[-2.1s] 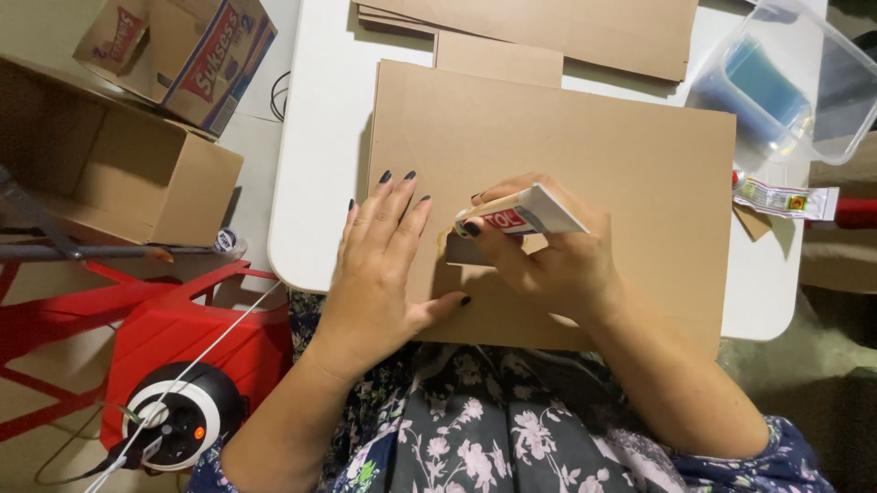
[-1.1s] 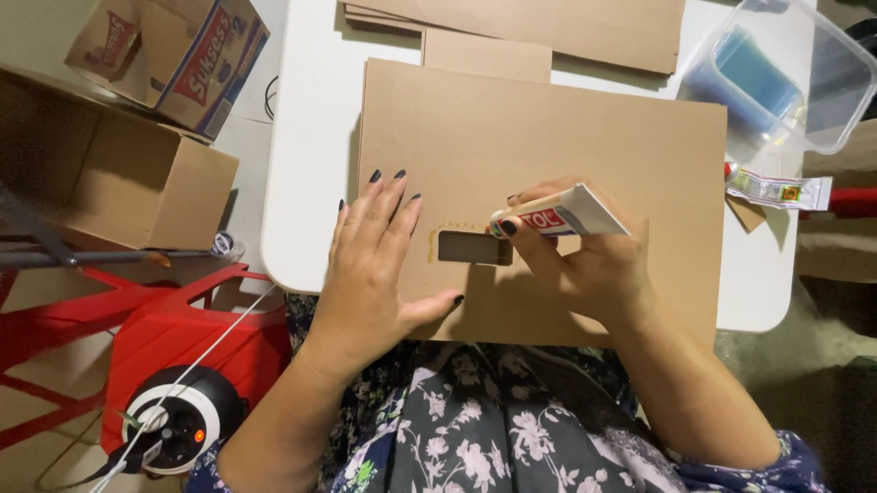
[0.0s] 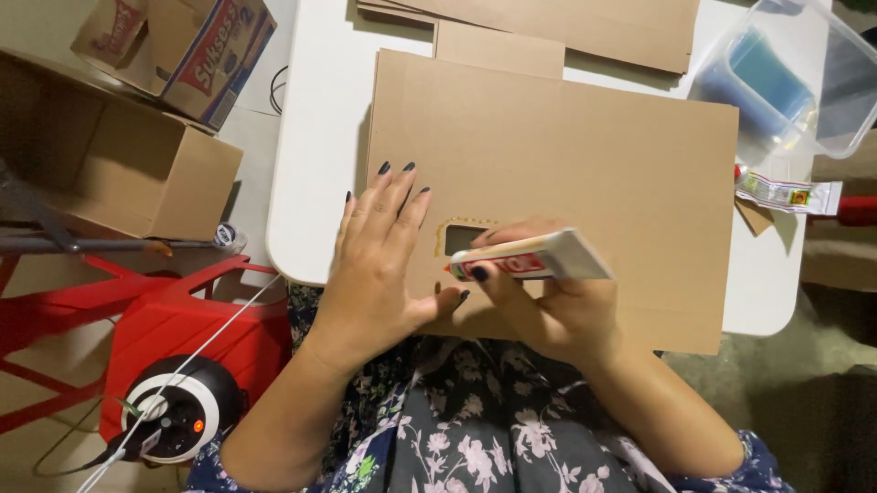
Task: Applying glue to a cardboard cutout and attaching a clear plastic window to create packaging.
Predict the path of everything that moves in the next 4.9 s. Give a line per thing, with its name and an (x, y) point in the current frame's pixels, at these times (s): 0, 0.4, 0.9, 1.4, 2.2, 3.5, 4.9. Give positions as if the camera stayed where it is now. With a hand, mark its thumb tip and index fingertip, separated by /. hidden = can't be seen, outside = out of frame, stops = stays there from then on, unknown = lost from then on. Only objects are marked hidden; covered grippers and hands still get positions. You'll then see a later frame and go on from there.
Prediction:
white glue tube with red nozzle: (528, 259) (503, 264) (541, 263) (580, 262) (699, 263) (742, 240) (742, 240)
left hand: (469, 286)/(428, 193) (466, 286)/(427, 191) (457, 288)/(427, 193) (461, 287)/(430, 191) (461, 287)/(431, 192) (525, 300)/(529, 225) (528, 271)/(535, 187)
right hand: (488, 270)/(490, 247) (461, 273)/(460, 253) (500, 268)/(500, 248) (532, 268)/(536, 247) (678, 258)/(680, 249) (831, 167)/(830, 177) outside

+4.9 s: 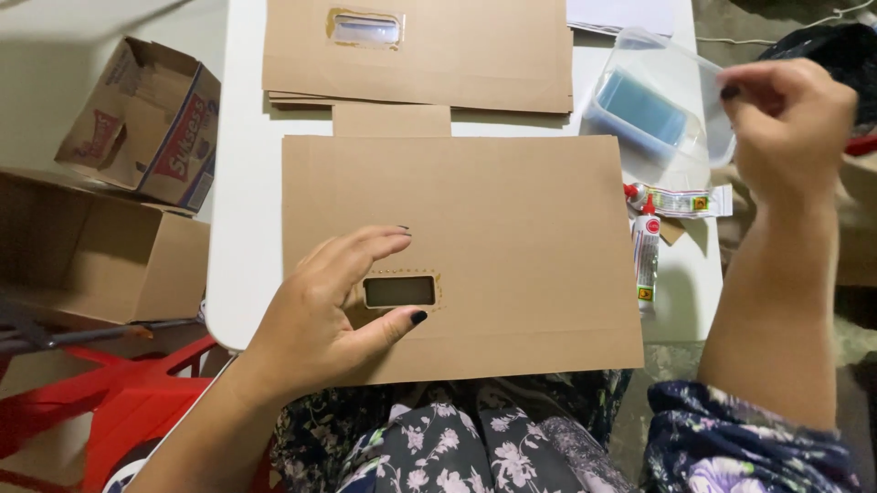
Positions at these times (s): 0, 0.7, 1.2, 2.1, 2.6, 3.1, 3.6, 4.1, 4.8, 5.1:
small clear plastic window sheet: (710, 112) (443, 290) (399, 307) (399, 300) stops
left hand: (413, 316)/(406, 241) (393, 279)/(399, 265) (360, 286)/(361, 280) (364, 272)/(362, 272) (366, 272)/(362, 272) (366, 274)/(360, 272) (366, 274)/(360, 276) (332, 287)/(338, 277) (369, 360)/(366, 321) (342, 317)/(349, 298)
right hand: (734, 97)/(724, 72) (489, 278)/(483, 255) (441, 286)/(435, 276) (440, 281)/(431, 275) (437, 276)/(432, 271) (465, 262)/(444, 254) (466, 331)/(444, 321) stops

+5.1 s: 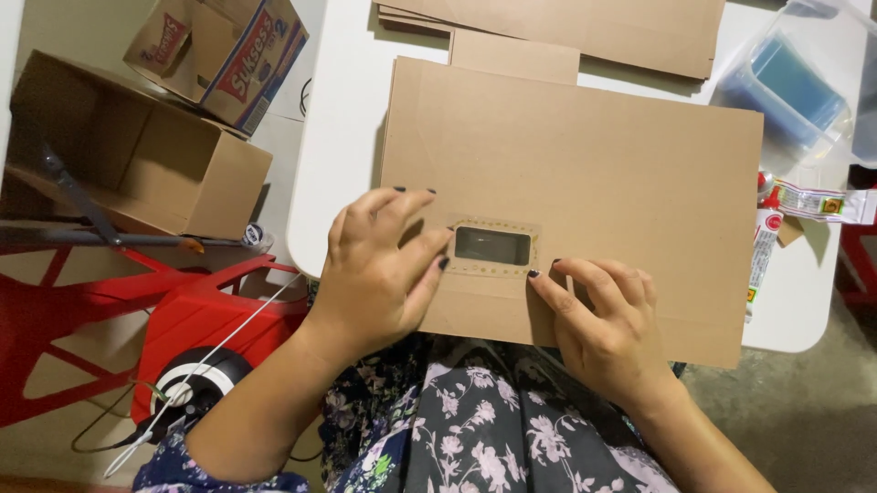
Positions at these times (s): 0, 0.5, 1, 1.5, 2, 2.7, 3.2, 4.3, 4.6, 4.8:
left hand: (439, 257)/(446, 238) (443, 247)/(442, 227) (444, 241)/(446, 224) (449, 238)/(442, 214) (449, 231)/(438, 210) (451, 231)/(439, 218) (445, 226)/(441, 226) (502, 335)/(509, 286) (484, 337)/(460, 272) (478, 328)/(459, 265)
right hand: (564, 299)/(538, 282) (563, 297)/(541, 284) (563, 295)/(541, 284) (563, 297)/(539, 281) (563, 297)/(540, 282) (553, 295)/(538, 288) (545, 299)/(535, 285) (543, 295)/(521, 282) stops

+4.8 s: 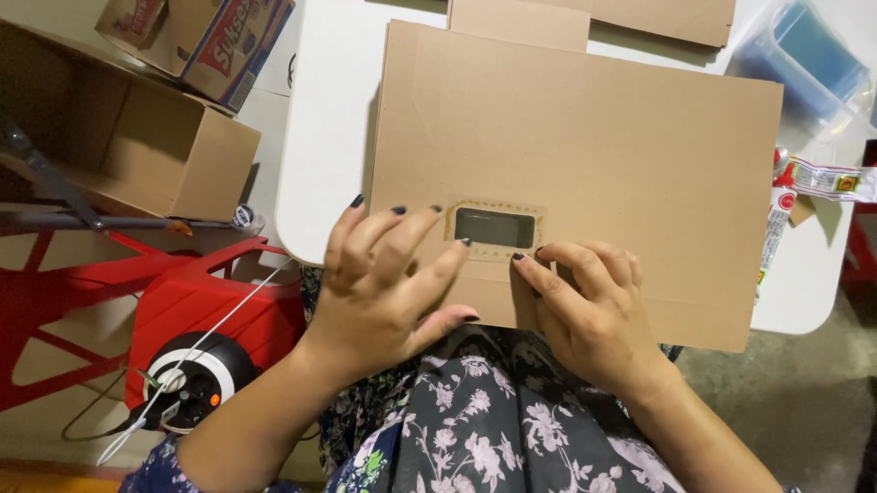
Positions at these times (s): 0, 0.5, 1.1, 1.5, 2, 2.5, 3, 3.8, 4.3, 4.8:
left hand: (479, 316)/(459, 250) (471, 324)/(444, 252) (449, 281)/(462, 259) (462, 303)/(467, 251) (472, 308)/(481, 254) (482, 312)/(486, 251) (484, 312)/(482, 252) (487, 310)/(481, 253) (480, 298)/(470, 247) (457, 197)/(443, 199)
right hand: (545, 283)/(522, 265) (546, 282)/(521, 266) (541, 284)/(520, 266) (543, 283)/(521, 267) (542, 282)/(520, 266) (546, 285)/(523, 267) (530, 296)/(524, 263) (516, 305)/(515, 262) (522, 265)/(531, 218) (522, 267)/(528, 217)

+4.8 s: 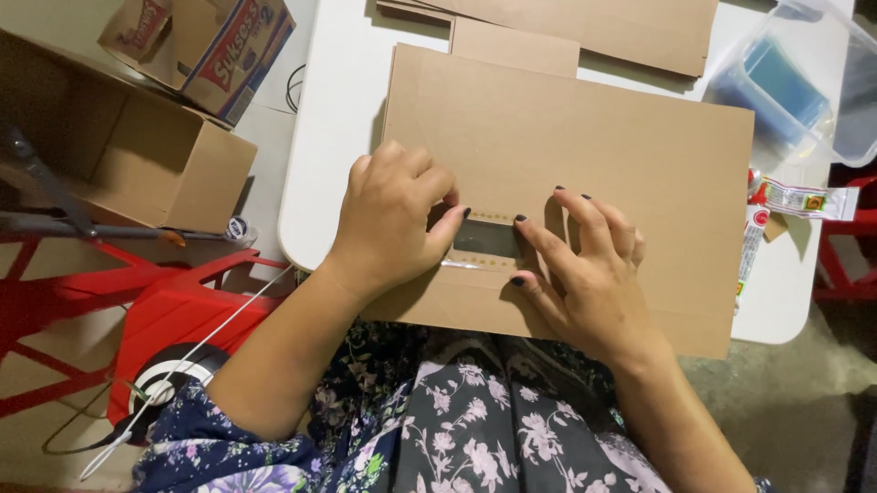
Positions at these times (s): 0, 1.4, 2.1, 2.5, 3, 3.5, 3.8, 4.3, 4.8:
left hand: (457, 207)/(444, 209) (447, 204)/(425, 202) (447, 202)/(425, 200) (473, 238)/(471, 208) (498, 280)/(530, 262) (526, 367)/(522, 281) (517, 355)/(518, 272) (505, 343)/(518, 272) (499, 339)/(519, 271)
right hand: (518, 274)/(523, 227) (537, 274)/(539, 227) (542, 276)/(543, 224) (564, 272)/(575, 260) (514, 292)/(513, 294) (569, 271)/(544, 259) (563, 249)/(537, 229) stops

